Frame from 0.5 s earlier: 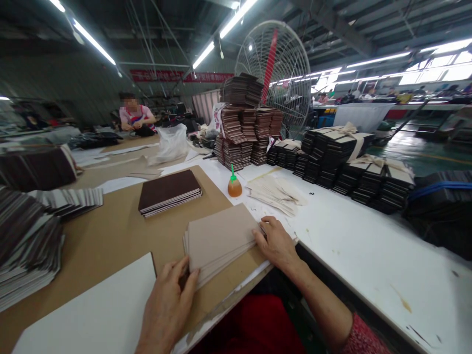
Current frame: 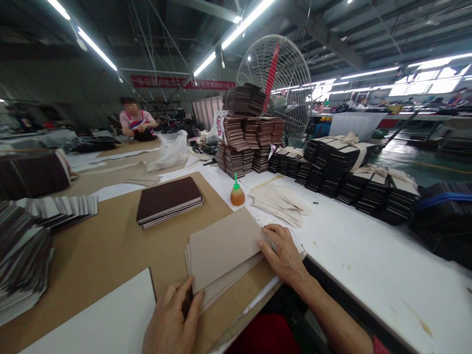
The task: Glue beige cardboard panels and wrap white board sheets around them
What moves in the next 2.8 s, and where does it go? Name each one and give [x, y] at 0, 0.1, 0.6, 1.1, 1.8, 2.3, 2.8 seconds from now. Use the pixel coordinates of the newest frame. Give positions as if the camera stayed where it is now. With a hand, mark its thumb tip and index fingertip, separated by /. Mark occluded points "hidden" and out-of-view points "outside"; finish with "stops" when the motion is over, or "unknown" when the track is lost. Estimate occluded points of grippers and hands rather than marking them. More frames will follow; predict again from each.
beige cardboard panel: [225, 246] [225, 244] [218, 247] [217, 252] [221, 255] [227, 253] [255, 237]
left hand: [203, 293]/[198, 278] [202, 293]/[197, 279] [190, 286]/[183, 276] [187, 283]/[189, 284] unknown
right hand: [263, 241]/[258, 233] [263, 239]/[259, 232] [256, 232]/[259, 230] [255, 234]/[261, 239] [257, 235]/[266, 239] [266, 233]/[273, 241] [285, 224]/[289, 236]

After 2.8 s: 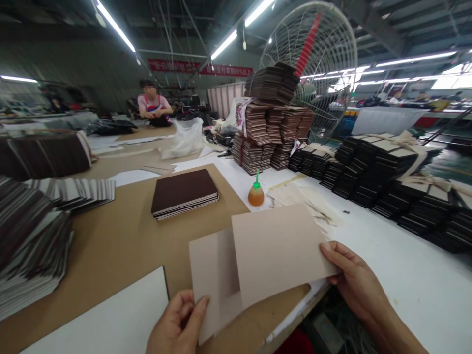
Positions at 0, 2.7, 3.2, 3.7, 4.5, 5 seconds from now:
beige cardboard panel: [282, 251] [240, 284] [222, 289] [231, 286] [238, 273] [234, 268]
beige cardboard panel: [220, 280] [232, 233] [232, 233] [232, 233] [232, 233] hidden
amber glue bottle with green nozzle: [256, 195] [256, 195] [256, 195] [256, 195] [261, 191] [281, 219]
right hand: [323, 243]/[326, 256] [295, 260]/[291, 251] [284, 272]/[279, 268] [264, 203]/[268, 189] [257, 195]/[263, 187] [286, 205]/[275, 209]

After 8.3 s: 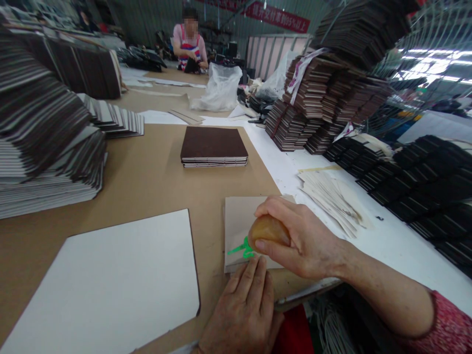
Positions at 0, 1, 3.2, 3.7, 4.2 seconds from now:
amber glue bottle with green nozzle: [266, 234] [262, 207] [325, 188] [336, 191] [345, 203]
right hand: [262, 244]/[257, 223] [256, 212]/[256, 196] [321, 189]/[325, 183] [331, 192]/[334, 185] [340, 204]/[342, 195]

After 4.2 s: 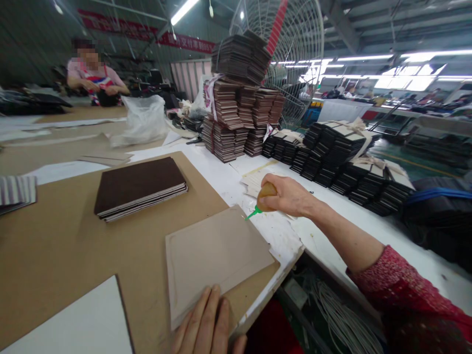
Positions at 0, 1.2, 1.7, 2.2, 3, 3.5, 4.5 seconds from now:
beige cardboard panel: [214, 258] [214, 258] [214, 258] [214, 258] [214, 258] [217, 248] [219, 189]
amber glue bottle with green nozzle: [266, 197] [264, 198] [259, 191] [281, 210] [308, 225] [307, 220] [376, 187]
right hand: [263, 200]/[264, 191] [262, 199]/[263, 193] [258, 193]/[260, 187] [277, 213]/[279, 204] [303, 226]/[301, 216] [304, 219]/[302, 208] [379, 181]/[378, 173]

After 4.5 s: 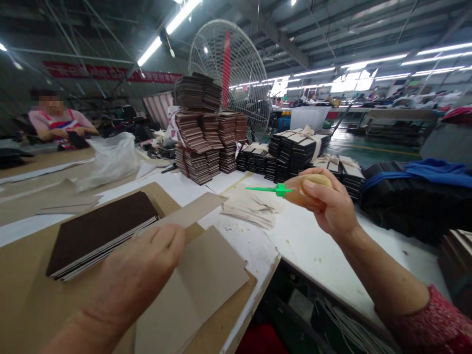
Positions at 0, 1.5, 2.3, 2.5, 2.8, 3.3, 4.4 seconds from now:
beige cardboard panel: [181, 217] [316, 237] stops
amber glue bottle with green nozzle: [305, 190] [231, 255] [163, 313] [161, 313] [159, 308] [161, 273] [160, 252]
left hand: [162, 244]/[173, 244] outside/[197, 352] outside outside outside outside/[187, 353] outside/[187, 353]
right hand: [304, 184]/[305, 177] [222, 254]/[227, 236] [151, 333]/[158, 300] [149, 334]/[156, 302] [149, 325]/[154, 297] [152, 283]/[157, 263] [153, 259]/[156, 246]

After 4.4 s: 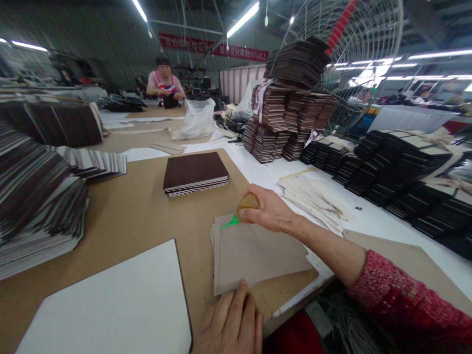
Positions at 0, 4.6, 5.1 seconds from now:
amber glue bottle with green nozzle: [247, 207] [347, 239] [357, 246]
right hand: [242, 211]/[244, 202] [343, 242]/[342, 231] [350, 248]/[351, 238]

